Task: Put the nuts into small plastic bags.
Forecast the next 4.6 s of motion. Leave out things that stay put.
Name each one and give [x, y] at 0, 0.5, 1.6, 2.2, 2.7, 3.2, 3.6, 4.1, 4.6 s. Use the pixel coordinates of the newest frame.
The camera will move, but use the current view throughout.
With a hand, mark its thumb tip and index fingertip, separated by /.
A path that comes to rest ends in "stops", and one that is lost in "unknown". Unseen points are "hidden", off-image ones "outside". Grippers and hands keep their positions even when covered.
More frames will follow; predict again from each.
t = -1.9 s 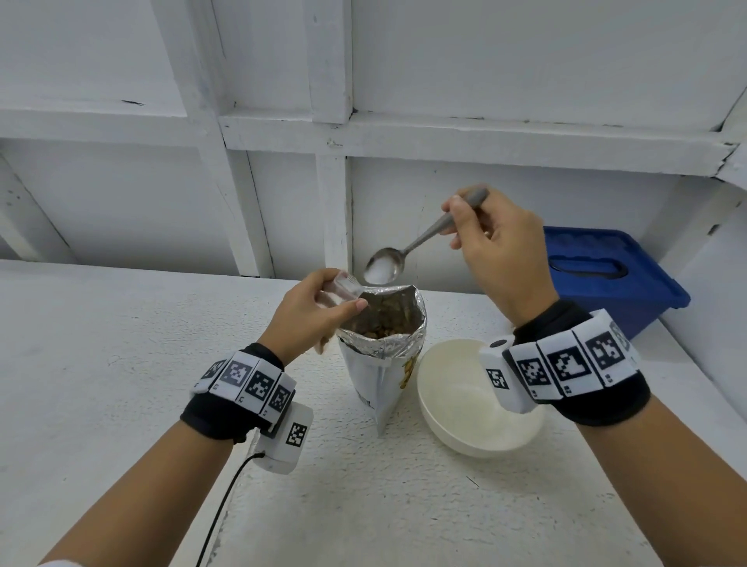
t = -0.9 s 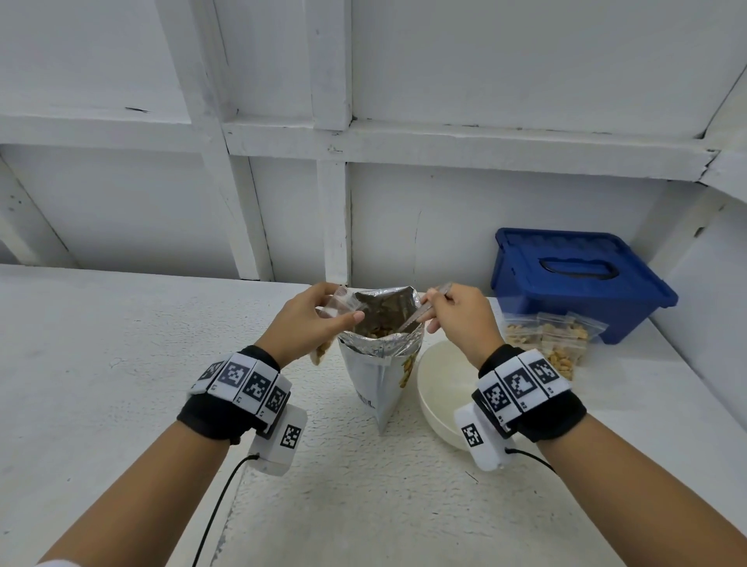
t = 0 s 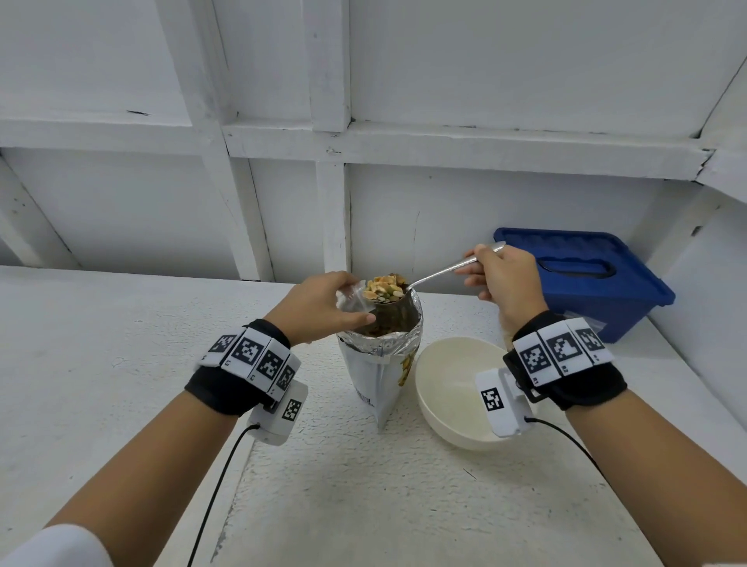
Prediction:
metal spoon: [438, 274] [404, 253] hidden [411, 314] [438, 289] [430, 280] [418, 258] [426, 233] [392, 252]
small clear zip bag: [350, 304] [355, 296] [335, 308] [333, 309] [340, 307] [363, 303] [358, 297] [350, 294] [342, 291]
left hand: [376, 311]/[362, 279] [380, 303]/[366, 274] [366, 309]/[352, 291] [364, 310]/[352, 293] [364, 318]/[352, 288] [385, 316]/[373, 284] [383, 305]/[368, 276] [371, 296]/[362, 276] [369, 293]/[360, 290]
right hand: [479, 246]/[465, 253] [428, 217]/[417, 229] [400, 293]/[398, 300] [447, 278]/[432, 289] [483, 259]/[469, 268] [467, 250]/[455, 258] [453, 219]/[439, 231] [458, 193]/[444, 203] [412, 216]/[402, 224]

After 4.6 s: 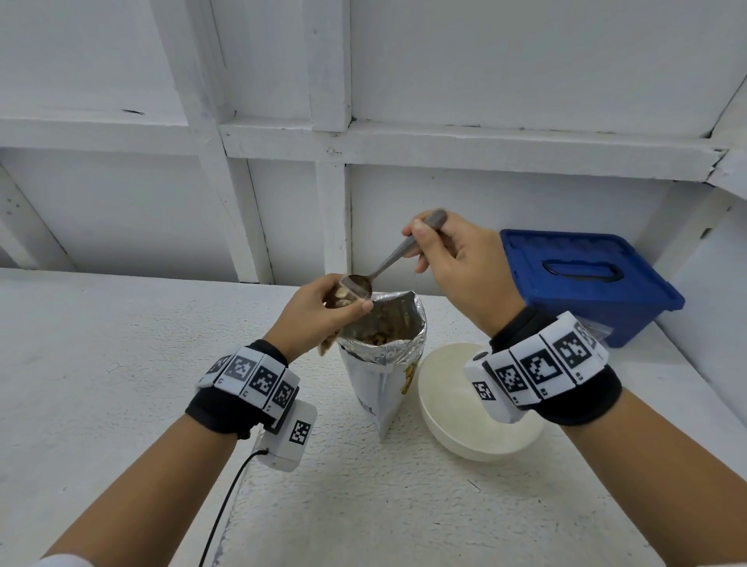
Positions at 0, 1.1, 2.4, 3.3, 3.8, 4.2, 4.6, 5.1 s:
metal spoon: [394, 256] hidden [425, 322] stops
small clear zip bag: [343, 299] [350, 295] [564, 288] [588, 346] stops
small clear zip bag: hidden hidden hidden hidden hidden [468, 430] [473, 397] [424, 345]
left hand: [371, 300]/[361, 297] [364, 266]/[353, 267] [321, 350]/[313, 343] [336, 393]/[315, 357] [337, 393]/[317, 356] [338, 394]/[318, 356] [324, 362]/[318, 348] [383, 323]/[384, 332]
right hand: [416, 222]/[405, 229] [359, 314]/[380, 293] [603, 264]/[592, 258] [603, 346]/[609, 344] [472, 382]/[471, 364] [463, 414]/[468, 419] [464, 367]/[459, 366] [427, 321]/[428, 320]

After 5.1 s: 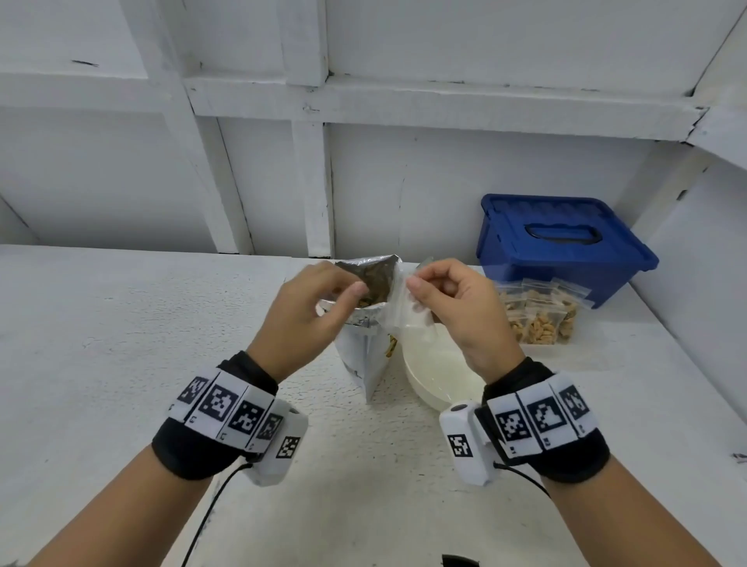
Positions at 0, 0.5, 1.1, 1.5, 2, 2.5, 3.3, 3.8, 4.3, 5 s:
metal spoon: [408, 282] [408, 282] [408, 282] [408, 282] [408, 282] [397, 290] [386, 284] [399, 284] [424, 259] [396, 227]
small clear zip bag: [407, 304] [373, 300] [375, 311] [367, 308] [358, 318] [316, 294] [321, 291] [316, 286] [330, 279] [346, 273]
left hand: [365, 283]/[366, 292] [365, 286]/[366, 296] [378, 304]/[389, 284] [385, 343]/[381, 270] [389, 355]/[371, 286] [344, 302]/[333, 281] [347, 300]/[336, 278] [353, 294]/[336, 274] [355, 292]/[339, 259] [374, 282]/[354, 251]
right hand: [409, 281]/[411, 279] [372, 291]/[386, 283] [382, 287]/[373, 298] [373, 300]/[370, 305] [375, 314]/[361, 312] [407, 262]/[410, 261] [388, 264]/[387, 274] [434, 243]/[423, 262] [473, 225]/[460, 238] [423, 181]/[413, 198]

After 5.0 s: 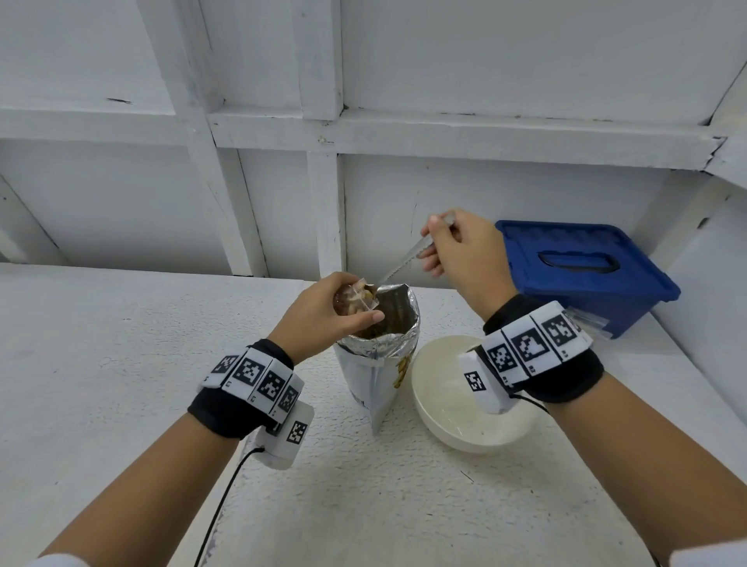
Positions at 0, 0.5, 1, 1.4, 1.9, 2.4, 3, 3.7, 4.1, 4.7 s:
metal spoon: [405, 260] [414, 235] [409, 280] [407, 306] [416, 305] [435, 280] [396, 236] [411, 284] [417, 304] [421, 306]
small clear zip bag: [355, 302] [329, 301] [328, 311] [327, 310] [327, 309] [340, 307] [330, 301] [322, 323] [324, 322] [329, 312]
left hand: [382, 312]/[363, 279] [351, 303]/[339, 278] [352, 310]/[342, 292] [352, 311]/[342, 293] [351, 313]/[343, 291] [363, 317]/[353, 285] [354, 299]/[340, 283] [350, 309]/[343, 292] [352, 311]/[345, 293] [352, 315]/[346, 293]
right hand: [433, 214]/[422, 231] [450, 182]/[440, 195] [388, 294]/[386, 298] [408, 276]/[402, 295] [460, 262]/[447, 278] [485, 241]/[470, 255] [434, 179]/[420, 196] [397, 292]/[400, 304] [421, 279]/[414, 297] [464, 262]/[450, 277]

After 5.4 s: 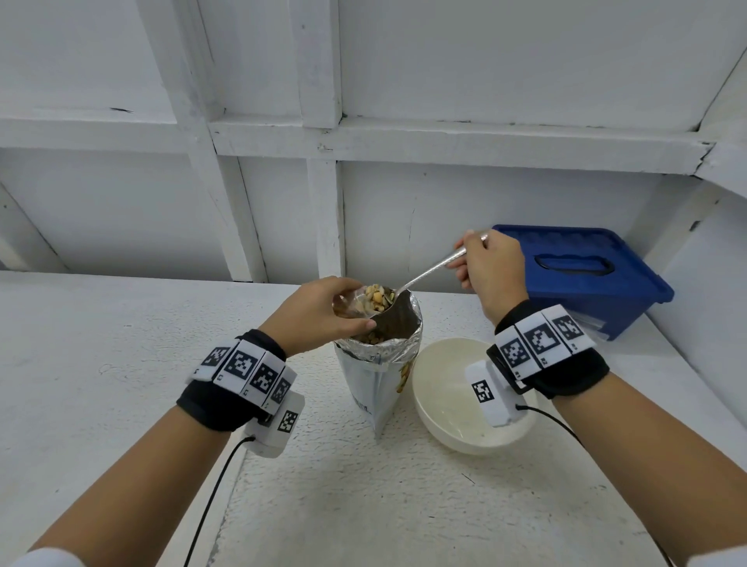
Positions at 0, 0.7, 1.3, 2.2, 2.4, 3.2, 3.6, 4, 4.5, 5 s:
metal spoon: [425, 274] [429, 238] [418, 308] hidden hidden [425, 314] stops
small clear zip bag: [353, 306] [334, 306] [336, 298] [385, 316] [401, 318] [612, 349] [590, 352] [582, 358] stops
left hand: [376, 319]/[366, 284] [360, 304]/[349, 283] [343, 269]/[338, 259] [383, 279]/[388, 282] [381, 287]/[385, 284] [320, 386]/[304, 357] stops
right hand: [469, 228]/[455, 244] [483, 180]/[466, 200] [413, 285]/[419, 272] [404, 285]/[393, 277] [428, 280]/[414, 277] [644, 335]/[632, 339] [614, 334]/[603, 339] [595, 347]/[592, 349] [469, 376]/[473, 361] [462, 401]/[463, 412]

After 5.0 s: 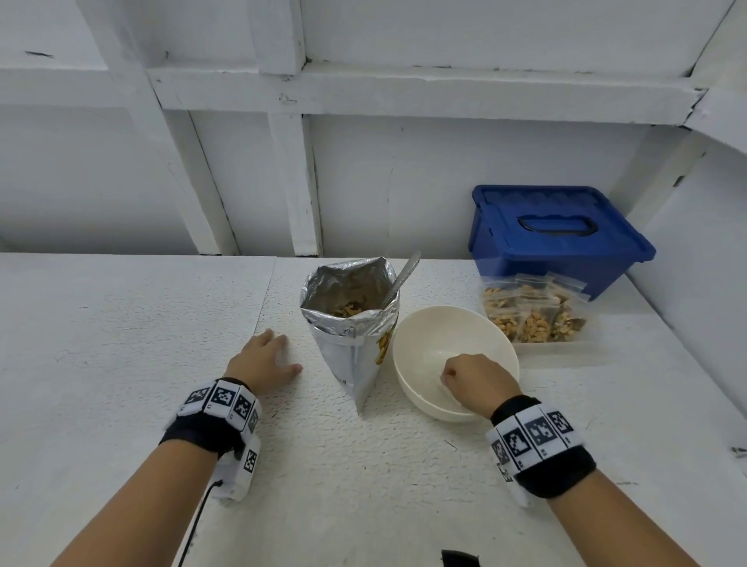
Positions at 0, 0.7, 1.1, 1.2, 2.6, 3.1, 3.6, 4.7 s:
metal spoon: [392, 289] [392, 289] [392, 289] [392, 289] [373, 284] [382, 289] [397, 273] [372, 218]
small clear zip bag: hidden [412, 298] [365, 311] [359, 314] [302, 300] [303, 298] [299, 285] [331, 273]
left hand: [298, 363]/[281, 332] [339, 299]/[332, 264] [395, 350]/[380, 271] [394, 348]/[380, 271] [331, 315]/[317, 284] [343, 312]/[321, 281] [330, 298]/[316, 269] [362, 286]/[339, 247]
right hand: [444, 369]/[445, 380] [415, 285]/[425, 295] [374, 290]/[372, 306] [374, 297]/[363, 306] [372, 273]/[369, 270] [401, 254]/[393, 270] [444, 235]/[430, 248] [395, 171]/[389, 189]

